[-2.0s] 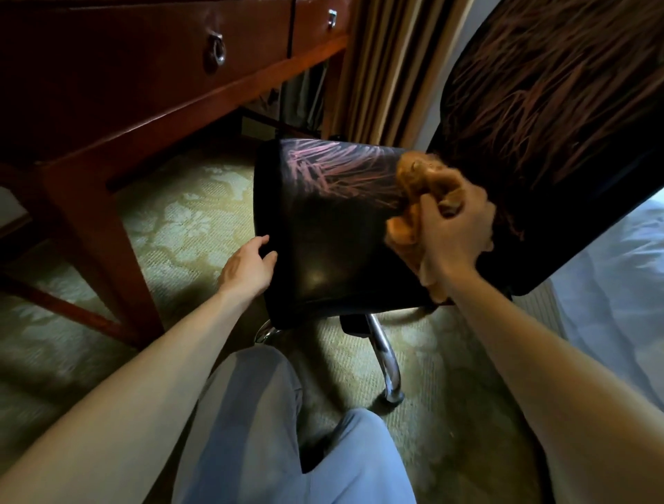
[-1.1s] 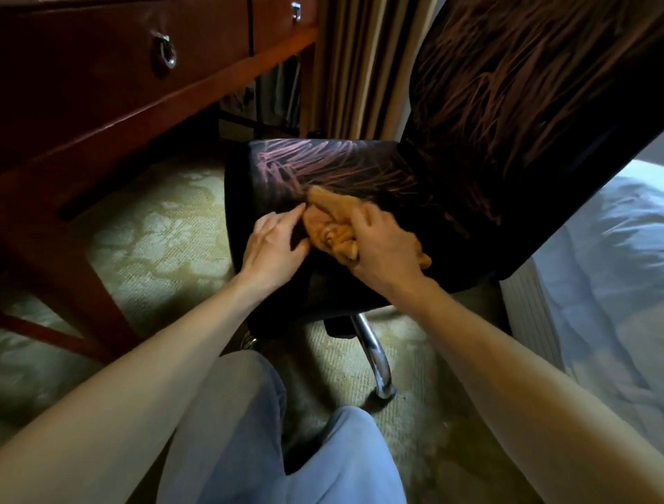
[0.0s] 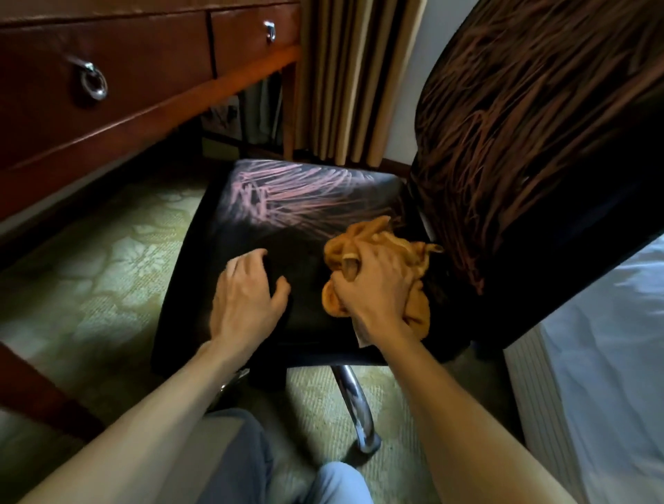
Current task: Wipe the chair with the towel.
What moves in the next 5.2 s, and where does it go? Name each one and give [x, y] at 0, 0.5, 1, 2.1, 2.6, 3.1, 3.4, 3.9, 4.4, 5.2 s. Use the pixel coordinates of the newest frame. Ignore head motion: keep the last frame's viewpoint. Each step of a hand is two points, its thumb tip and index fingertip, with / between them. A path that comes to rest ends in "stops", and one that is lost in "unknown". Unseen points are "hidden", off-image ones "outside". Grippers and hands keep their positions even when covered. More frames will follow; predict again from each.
orange towel: [382, 260] [330, 238] [396, 223] [400, 319] [399, 264] [392, 238] [396, 248] [387, 186] [248, 245] [227, 257]
black swivel chair: [363, 213] [373, 216] [373, 238] [380, 244] [366, 227] [367, 231] [358, 222] [366, 231] [380, 221] [370, 220]
left hand: [280, 279]/[262, 256] [220, 244]/[209, 237] [260, 268]/[254, 259] [342, 292]/[335, 262] [303, 289]/[299, 258] [270, 283]/[252, 251] [301, 307]/[282, 267] [328, 311]/[334, 282] [334, 308]/[337, 312] [166, 245]/[158, 254]
right hand: [334, 273]/[348, 250] [306, 254]/[316, 211] [377, 248]/[377, 204] [410, 332]/[418, 282] [387, 290]/[403, 258] [382, 253]/[395, 223] [369, 273]/[398, 214] [367, 191]/[383, 160] [246, 236]/[255, 241] [217, 238]/[224, 248]

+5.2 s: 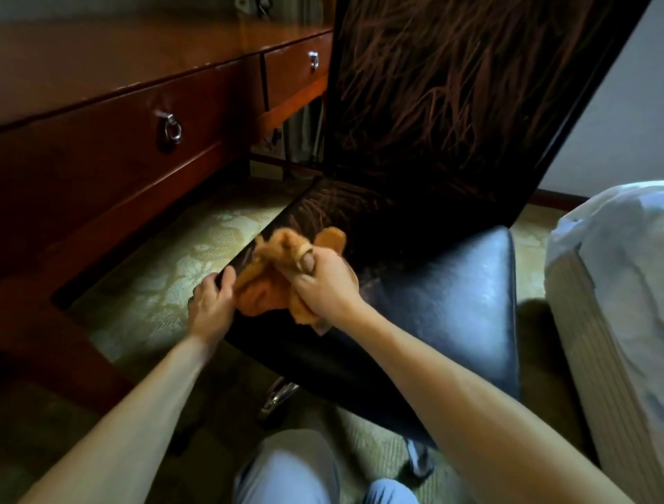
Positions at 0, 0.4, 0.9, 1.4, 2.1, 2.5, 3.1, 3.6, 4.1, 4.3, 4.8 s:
orange towel: [285, 279] [406, 200] [408, 258] [349, 299] [337, 312] [330, 268] [331, 227] [300, 213] [336, 313] [233, 262] [322, 319]
black swivel chair: [415, 234] [375, 231] [367, 213] [366, 206] [369, 216] stops
left hand: [229, 266]/[221, 273] [229, 314]/[234, 332] [266, 319]/[266, 334] [259, 309]/[254, 312] [361, 359]/[337, 267] [319, 284]/[326, 239] [341, 251]/[316, 198] [297, 203]/[291, 166] [310, 338]/[327, 294] [236, 248]/[224, 220] [337, 345]/[330, 278]
right hand: [276, 261]/[282, 270] [380, 195]/[418, 173] [367, 286]/[380, 260] [333, 274]/[374, 215] [412, 258]/[407, 261] [408, 266]/[403, 254] [409, 267]/[402, 258] [414, 272]/[406, 266] stops

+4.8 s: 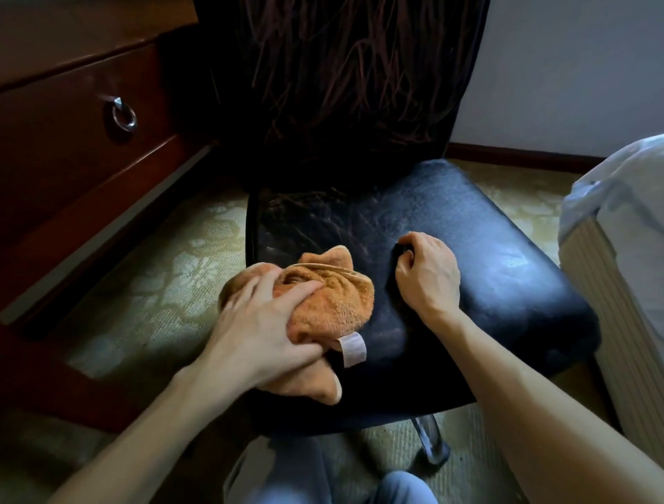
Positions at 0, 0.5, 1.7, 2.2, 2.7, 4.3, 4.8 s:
orange towel: [309, 317] [299, 184] [316, 280] [329, 362] [340, 291] [440, 252] [356, 229]
black swivel chair: [358, 197] [358, 197] [358, 197] [358, 197] [358, 197] [358, 193] [355, 174]
left hand: [327, 346]/[317, 270] [319, 199]/[303, 176] [307, 317]/[302, 271] [318, 388]/[326, 320] [305, 236]/[311, 247] [268, 248]/[246, 249] [246, 237]/[254, 250]
right hand: [409, 254]/[401, 249] [401, 257]/[399, 253] [406, 258]/[400, 253] [405, 239]/[401, 234] [316, 329]/[331, 276] [420, 242]/[429, 225] [350, 231]/[350, 212]

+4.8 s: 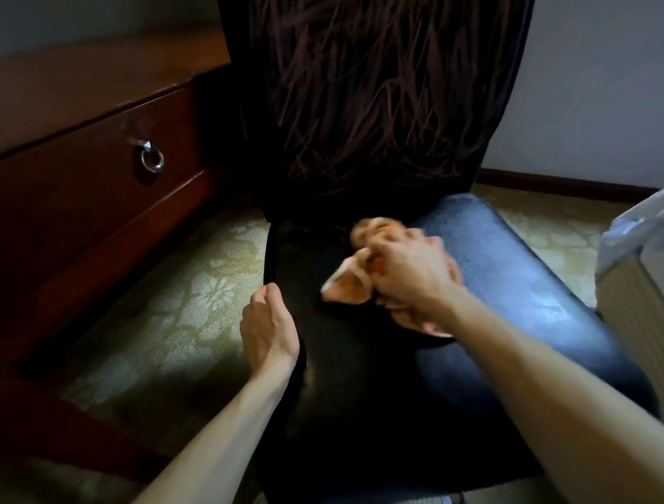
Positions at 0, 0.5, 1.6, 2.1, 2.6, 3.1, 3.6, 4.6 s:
orange towel: [379, 272] [354, 242] [250, 257] [291, 289] [329, 322] [302, 407] [286, 423] [546, 355]
black swivel chair: [379, 213] [380, 201] [377, 229] [389, 237] [362, 223] [358, 245] [354, 267] [369, 222]
left hand: [265, 282]/[271, 289] [293, 302]/[272, 288] [289, 302]/[273, 295] [224, 283]/[243, 299] [205, 320]/[257, 317] [267, 385]/[283, 381] [217, 390]/[235, 406] [341, 357]/[306, 317]
right hand: [373, 275]/[372, 254] [334, 235]/[347, 228] [234, 255]/[246, 246] [281, 288]/[291, 287] [317, 283]/[318, 293] [266, 368]/[290, 383] [196, 391]/[257, 384] [529, 365]/[546, 340]

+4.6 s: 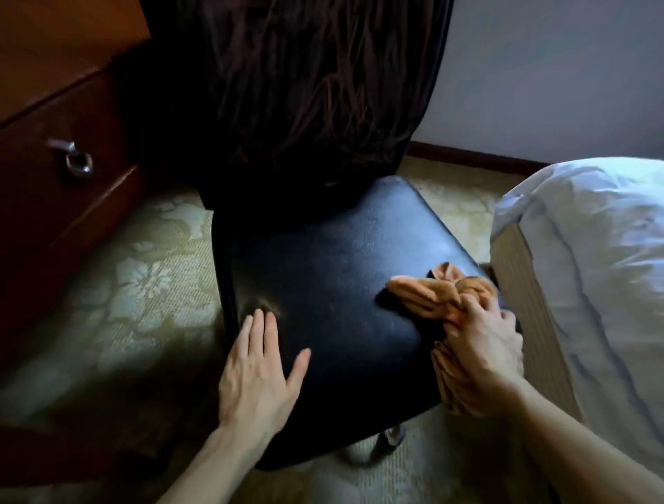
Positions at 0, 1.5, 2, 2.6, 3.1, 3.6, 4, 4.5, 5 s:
orange towel: [456, 317] hidden hidden outside outside outside outside outside outside
black swivel chair: [316, 213] hidden [277, 173] [277, 173] [306, 193] [310, 178] [329, 174] [287, 170] [317, 166]

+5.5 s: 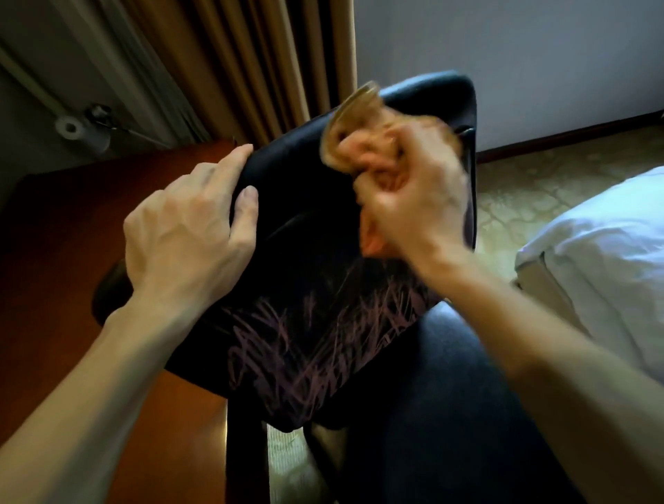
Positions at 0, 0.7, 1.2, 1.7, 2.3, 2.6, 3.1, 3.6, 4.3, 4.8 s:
orange towel: [379, 161] [360, 171] [407, 164] [184, 429] [180, 487] [352, 268] [247, 483] [269, 436] [405, 229] [475, 201]
black swivel chair: [348, 312] [337, 313] [355, 297] [369, 290] [371, 295] [359, 336] [379, 289] [381, 288] [326, 327] [337, 317]
left hand: [249, 184]/[245, 140] [260, 194]/[240, 145] [166, 266]/[150, 220] [160, 259]/[149, 226] [162, 258]/[146, 222] [158, 254]/[143, 222] [160, 255]/[143, 224] [164, 258]/[146, 229] [350, 189]/[293, 124] [347, 183]/[295, 122]
right hand: [365, 172]/[383, 143] [350, 202]/[364, 155] [399, 159]/[405, 108] [168, 473]/[154, 431] outside/[163, 479] [329, 259]/[377, 224] [205, 451]/[211, 398] [227, 395]/[239, 344] [376, 237]/[393, 199] [473, 152]/[485, 125]

